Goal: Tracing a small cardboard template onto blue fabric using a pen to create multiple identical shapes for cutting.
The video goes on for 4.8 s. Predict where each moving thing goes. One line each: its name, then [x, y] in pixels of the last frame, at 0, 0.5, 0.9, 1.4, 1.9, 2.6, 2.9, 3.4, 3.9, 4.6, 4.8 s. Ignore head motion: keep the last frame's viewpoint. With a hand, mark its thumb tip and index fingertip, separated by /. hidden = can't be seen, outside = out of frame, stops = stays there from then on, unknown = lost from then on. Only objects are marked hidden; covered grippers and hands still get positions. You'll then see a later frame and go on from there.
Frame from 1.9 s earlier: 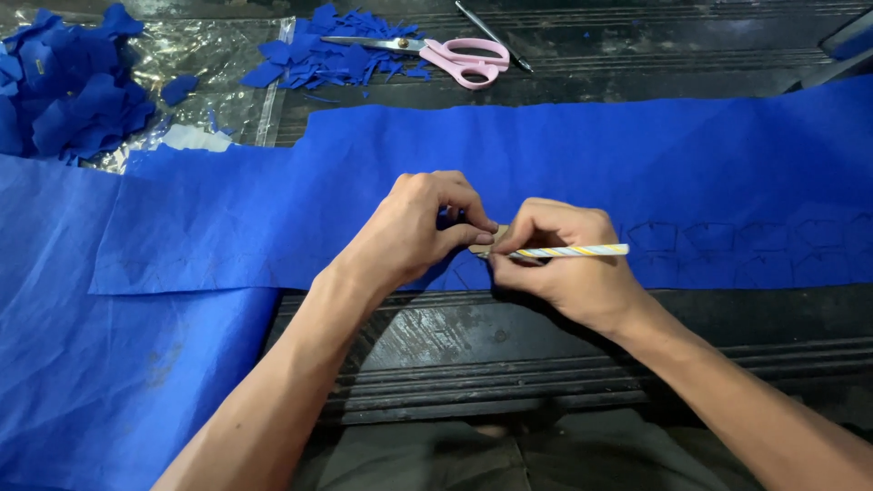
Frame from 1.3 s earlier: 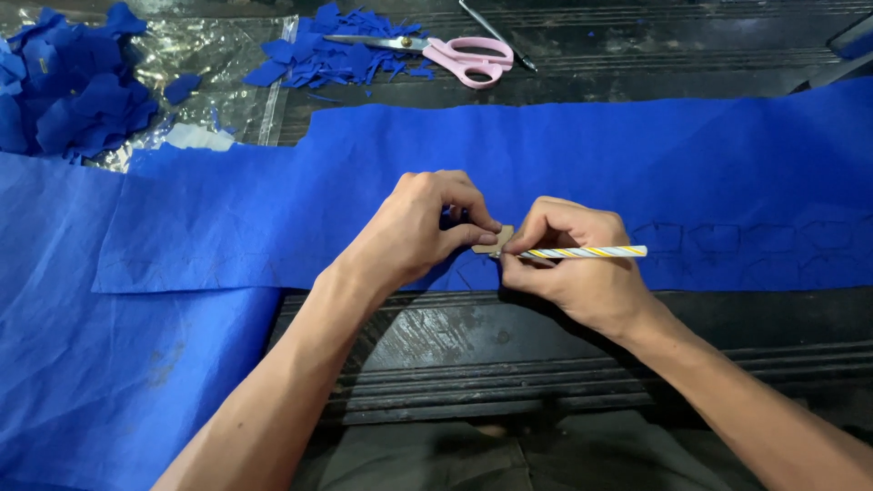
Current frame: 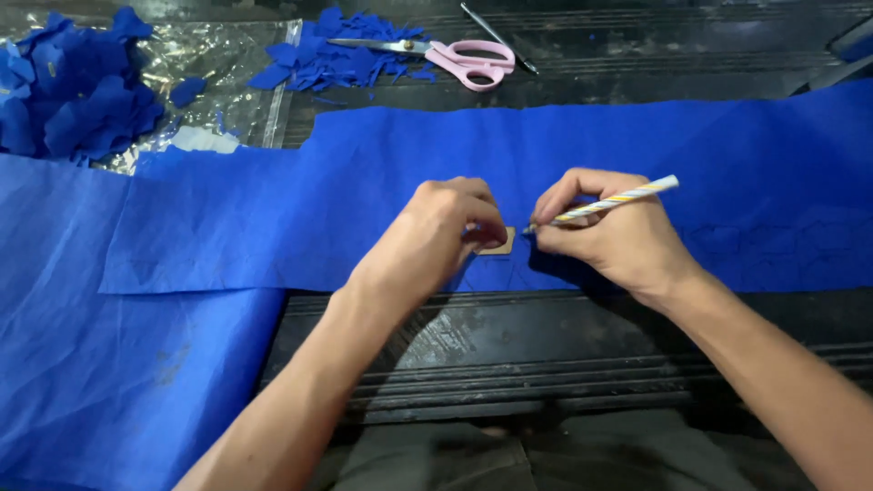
yellow and white striped pen: [602, 206] [590, 211] [591, 219] [598, 212] [602, 216] [598, 226] [602, 223] [598, 234] [598, 228] [585, 199] [566, 200]
right hand: [522, 236]/[542, 217] [516, 246]/[539, 230] [516, 249]/[541, 236] [524, 232]/[547, 224] [529, 223]/[550, 219] [523, 233]/[545, 230] [531, 226]/[549, 224] [520, 245]/[547, 242] [522, 239]/[546, 235] [509, 226]/[525, 203] [498, 224]/[515, 206]

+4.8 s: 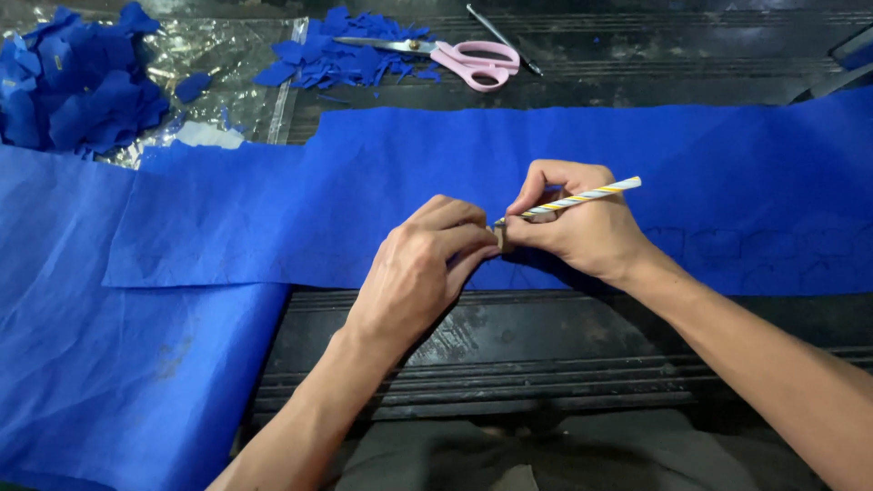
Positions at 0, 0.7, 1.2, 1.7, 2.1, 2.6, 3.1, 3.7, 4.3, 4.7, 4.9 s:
yellow and white striped pen: [566, 202] [565, 211] [562, 211] [560, 197] [565, 202] [562, 204] [560, 196] [550, 177] [551, 179] [550, 171] [557, 172]

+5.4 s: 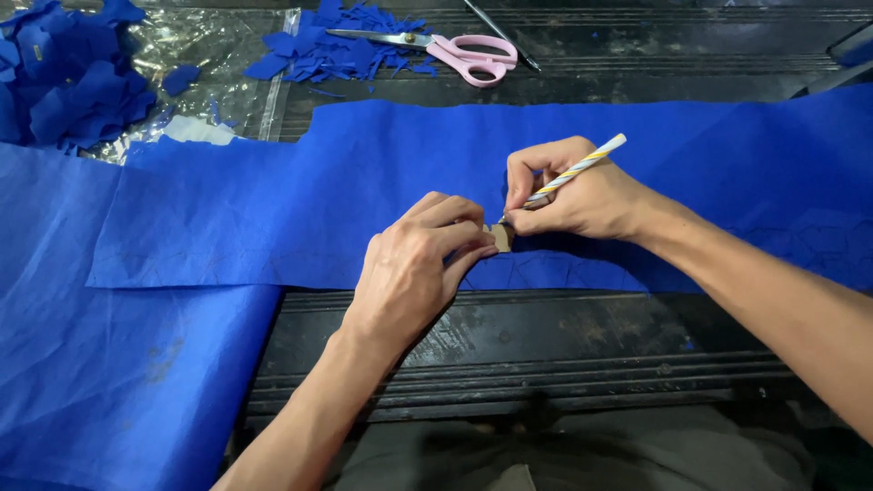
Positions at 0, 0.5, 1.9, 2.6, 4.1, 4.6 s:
yellow and white striped pen: [563, 179] [571, 181] [578, 180] [577, 189] [520, 174] [528, 168]
left hand: [491, 246]/[480, 259] [490, 245]/[482, 258] [491, 245]/[483, 256] [493, 246]/[484, 258] [482, 268]/[482, 265] [484, 264]/[485, 257]
right hand: [506, 220]/[509, 200] [504, 225]/[517, 204] [520, 217]/[527, 200] [516, 223]/[524, 206] [475, 229]/[476, 214] [482, 221]/[484, 208]

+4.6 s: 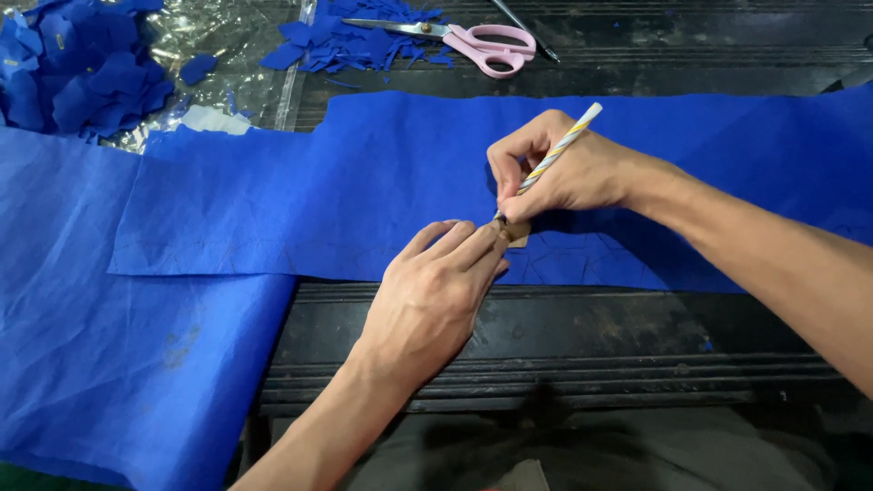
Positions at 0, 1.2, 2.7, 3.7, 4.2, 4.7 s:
yellow and white striped pen: [548, 160] [562, 161] [660, 194] [596, 239] [600, 245] [533, 274]
left hand: [503, 256]/[503, 250] [511, 248]/[482, 268] [499, 235]/[507, 223] [502, 234]/[507, 228] [499, 246]/[502, 224] [485, 227]/[502, 211]
right hand: [500, 214]/[502, 200] [507, 212]/[506, 196] [568, 195]/[585, 178] [523, 249]/[529, 222] [546, 226]/[554, 209] [489, 251]/[503, 256]

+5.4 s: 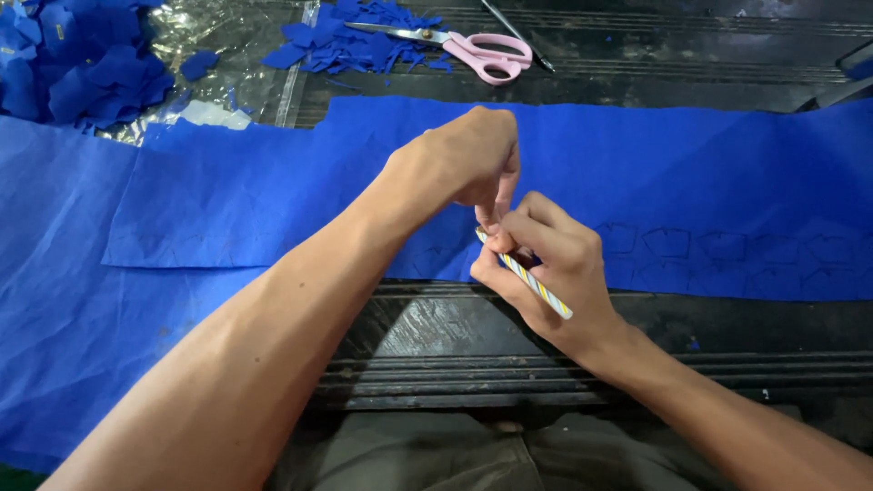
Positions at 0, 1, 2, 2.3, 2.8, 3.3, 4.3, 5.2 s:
yellow and white striped pen: [524, 274] [539, 284] [531, 269] [580, 279] [632, 194] [612, 217] [606, 230] [609, 219]
small cardboard template: [491, 230] [491, 235] [493, 230] [501, 235] [490, 212] [480, 204] [476, 203] [474, 194]
left hand: [485, 235]/[499, 214] [491, 242]/[497, 214] [490, 236]/[497, 214] [488, 238]/[500, 218] [495, 221]/[488, 194] [515, 270]/[499, 201] stops
right hand: [483, 249]/[499, 258] [497, 255]/[526, 268] [486, 248]/[511, 262] [528, 235]/[542, 252] [574, 182]/[579, 184] [545, 235]/[555, 228] [538, 240]/[560, 243] [544, 231]/[566, 235]

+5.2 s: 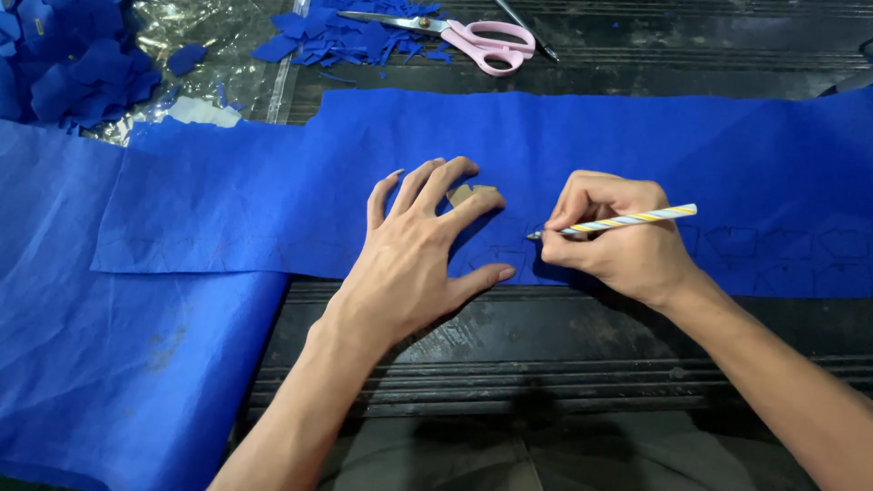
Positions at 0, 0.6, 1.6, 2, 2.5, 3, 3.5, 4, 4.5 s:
yellow and white striped pen: [612, 222] [614, 220] [614, 221] [621, 215] [577, 190] [577, 194] [575, 189] [580, 195] [585, 212]
right hand: [544, 234]/[568, 239] [541, 229]/[568, 234] [542, 230]/[567, 236] [549, 221]/[569, 224] [512, 211]/[530, 208] [516, 220]/[540, 214] [511, 216]/[533, 211] [522, 227]/[545, 219] [517, 225]/[537, 224]

